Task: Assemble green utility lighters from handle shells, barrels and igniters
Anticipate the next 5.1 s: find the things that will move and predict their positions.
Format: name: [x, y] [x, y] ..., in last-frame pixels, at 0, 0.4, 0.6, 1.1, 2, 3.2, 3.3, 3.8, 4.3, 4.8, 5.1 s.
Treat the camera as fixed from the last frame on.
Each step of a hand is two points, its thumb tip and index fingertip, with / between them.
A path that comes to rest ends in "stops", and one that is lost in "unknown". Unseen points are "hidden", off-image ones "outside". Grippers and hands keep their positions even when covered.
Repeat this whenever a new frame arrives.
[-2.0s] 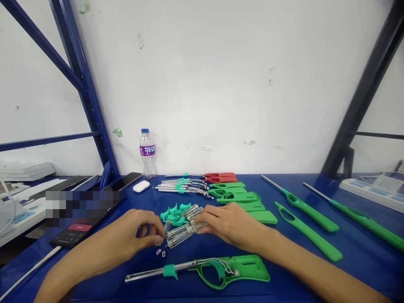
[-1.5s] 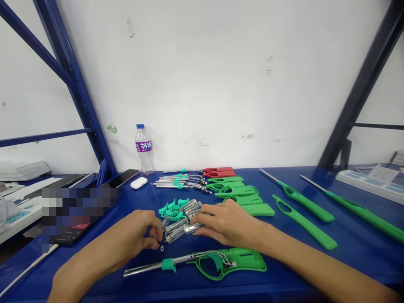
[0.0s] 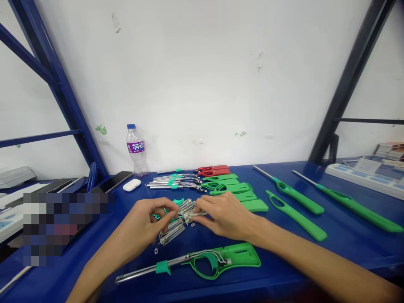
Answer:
clear lighter gas tank: [194, 215] [194, 214] [194, 215] [195, 211] [196, 217] [240, 255] [239, 259] [232, 270] [236, 261] [228, 254] [225, 243]
small white valve lever: hidden hidden [181, 214] [182, 211] [189, 219] [240, 260] [240, 264] [234, 280] [237, 266] [228, 261] [223, 250]
left hand: [182, 211]/[180, 217] [186, 211]/[180, 213] [187, 207]/[176, 209] [187, 204]/[173, 207] [195, 219]/[181, 224] [180, 259]/[189, 264] [180, 258]/[189, 262] [177, 257]/[189, 261] [179, 259]/[188, 261] stops
right hand: [191, 217]/[198, 214] [192, 216]/[200, 214] [193, 215]/[200, 214] [194, 211]/[200, 211] [214, 217]/[198, 221] [235, 254]/[229, 263] [235, 252]/[229, 265] [228, 250]/[227, 264] [241, 251]/[221, 260] [223, 239]/[213, 248] [225, 234]/[211, 242]

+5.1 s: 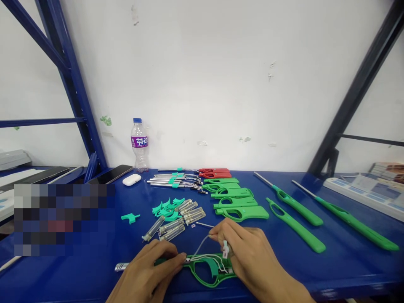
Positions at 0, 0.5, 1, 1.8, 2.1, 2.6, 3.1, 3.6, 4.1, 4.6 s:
green lighter body with metal barrel: [197, 264] [198, 261] [200, 260] [207, 264] [209, 261] [210, 265] [212, 266] [212, 267] [212, 268] [211, 271]
clear lighter gas tank: [227, 247] [234, 257] [230, 261] [236, 260] [255, 225] [238, 247] [236, 248] [236, 248] [233, 255] [234, 257]
small white valve lever: [225, 253] [233, 264] [229, 269] [234, 267] [250, 222] [225, 248] [224, 251] [225, 250] [221, 254] [222, 256]
left hand: [177, 262]/[188, 264] [177, 258]/[188, 255] [189, 253]/[203, 250] [206, 247]/[218, 238] [207, 246]/[218, 240] [206, 249]/[219, 244] [208, 252]/[220, 249] [207, 251]/[221, 247] [209, 252]/[221, 250] [208, 254]/[219, 257]
right hand: [227, 238]/[213, 244] [229, 246]/[220, 259] [228, 252]/[221, 265] [225, 240]/[225, 256] [250, 223]/[247, 231] [229, 250]/[224, 248] [228, 252]/[224, 252] [229, 251]/[224, 251] [225, 256]/[225, 255] [224, 260]/[224, 257]

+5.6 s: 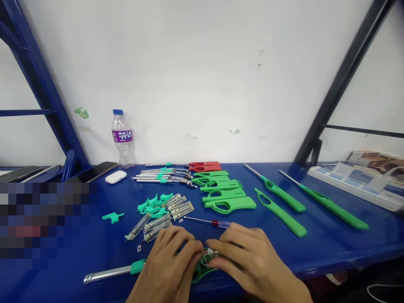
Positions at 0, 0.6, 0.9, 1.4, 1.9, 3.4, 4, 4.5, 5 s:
green lighter body with metal barrel: [196, 267] [196, 269] [196, 270] [195, 269] [194, 264] hidden [191, 258] stops
left hand: [193, 249]/[203, 255] [192, 253]/[205, 255] [190, 254]/[204, 257] [187, 255]/[204, 257] [188, 247]/[199, 247] unknown
right hand: [211, 263]/[206, 247] [212, 261]/[206, 245] [211, 263]/[206, 247] [211, 262]/[206, 248] [215, 248]/[210, 241] [217, 247]/[211, 252] [216, 249]/[210, 252] [216, 249]/[213, 257] [215, 249]/[210, 254]

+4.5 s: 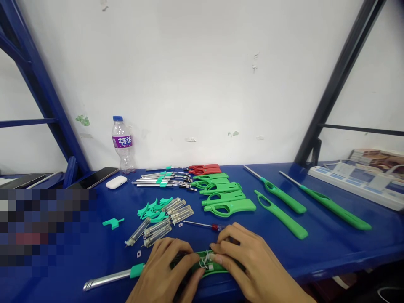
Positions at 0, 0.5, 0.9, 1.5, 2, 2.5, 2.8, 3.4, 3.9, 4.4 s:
green lighter body with metal barrel: [191, 263] [191, 263] [190, 263] [184, 265] [178, 267] [173, 267] [174, 267] [171, 265] stops
green handle cover shell: [282, 215] [282, 215] [282, 215] [282, 215] [281, 218] [272, 222] [205, 263] [204, 262] stops
left hand: [193, 263]/[200, 264] [193, 262]/[200, 254] [194, 264]/[206, 259] unknown
right hand: [215, 253]/[213, 262] [215, 253]/[210, 258] [215, 254]/[210, 260] [243, 233]/[231, 216] [286, 229]/[279, 215] [290, 237]/[280, 214] [232, 263]/[214, 253] [227, 265]/[201, 257] [237, 265]/[200, 257] [233, 261]/[197, 253]

